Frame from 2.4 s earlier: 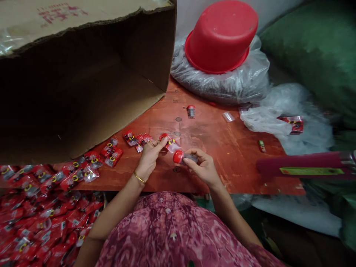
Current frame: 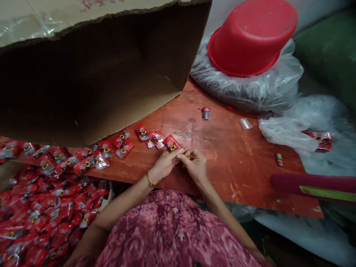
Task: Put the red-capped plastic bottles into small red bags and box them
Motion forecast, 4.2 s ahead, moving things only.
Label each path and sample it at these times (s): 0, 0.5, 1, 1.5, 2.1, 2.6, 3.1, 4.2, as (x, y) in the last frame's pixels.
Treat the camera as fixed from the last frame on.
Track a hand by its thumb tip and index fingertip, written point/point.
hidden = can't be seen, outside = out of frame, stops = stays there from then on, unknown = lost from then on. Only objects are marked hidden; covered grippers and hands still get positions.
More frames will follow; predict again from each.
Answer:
red-capped small plastic bottle: (206, 113) (206, 113) (206, 113) (206, 113) (206, 113) (206, 111) (191, 150) (179, 148)
small red printed bag: (172, 144) (111, 140) hidden hidden hidden hidden hidden hidden
small red printed bag: (157, 139) (150, 138) (159, 137) (164, 133) (173, 133) (168, 133) (174, 140) (169, 136)
left hand: (185, 150)/(184, 150) (106, 136)/(116, 131) (146, 136)/(147, 132) (167, 139)/(165, 135) (177, 134)/(174, 137) (169, 128)/(166, 132) (176, 133)/(174, 140) (182, 144)/(177, 146)
right hand: (178, 155)/(184, 159) (150, 147)/(149, 136) (162, 141)/(161, 136) (168, 138)/(164, 134) (177, 136)/(176, 145) (202, 115)/(208, 111) (195, 153)/(190, 154) (181, 148)/(178, 149)

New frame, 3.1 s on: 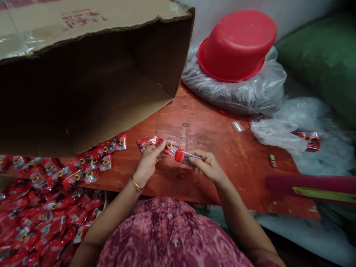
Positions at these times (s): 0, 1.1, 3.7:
red-capped small plastic bottle: (184, 157) (173, 156) hidden
worn cardboard box of red bags: (47, 226) (47, 226) (34, 249)
left hand: (169, 140)/(167, 147) (174, 151)/(170, 153) (57, 232)/(48, 236)
right hand: (188, 160)/(184, 160) (174, 155)/(172, 155) (69, 201)/(63, 185)

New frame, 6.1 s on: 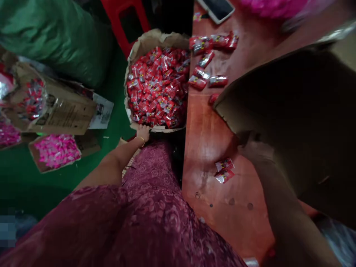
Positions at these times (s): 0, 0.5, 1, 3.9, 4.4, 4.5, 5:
worn cardboard box of red bags: (159, 84) (161, 85) (157, 91) (167, 93) (169, 92) (164, 93) (156, 93)

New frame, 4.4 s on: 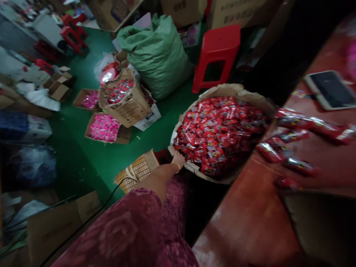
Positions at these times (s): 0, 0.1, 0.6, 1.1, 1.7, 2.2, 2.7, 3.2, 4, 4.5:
worn cardboard box of red bags: (220, 133) (214, 132) (207, 128) (205, 132) (202, 135) (209, 135) (212, 132) (214, 132) (215, 131) (217, 129)
filled small red bag: (301, 166) (301, 166) (301, 166) (295, 160) hidden hidden hidden hidden hidden hidden
filled small red bag: (269, 153) (269, 153) (269, 153) (261, 149) hidden hidden hidden hidden hidden hidden
filled small red bag: (330, 131) (330, 131) (330, 131) (330, 131) (326, 125) hidden hidden hidden hidden hidden
filled small red bag: (293, 119) (293, 119) (293, 119) (293, 119) (286, 119) hidden hidden hidden hidden hidden

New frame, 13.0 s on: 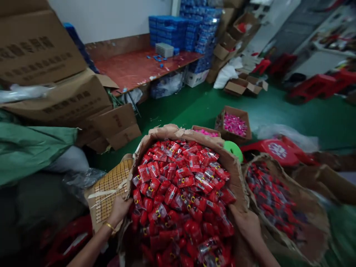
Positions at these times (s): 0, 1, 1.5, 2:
worn cardboard box of red bags: (182, 200) (186, 146) (160, 138) (137, 150)
left hand: (131, 200)/(130, 205) (150, 164)/(152, 166) (137, 159)/(140, 160) (138, 173)/(142, 172)

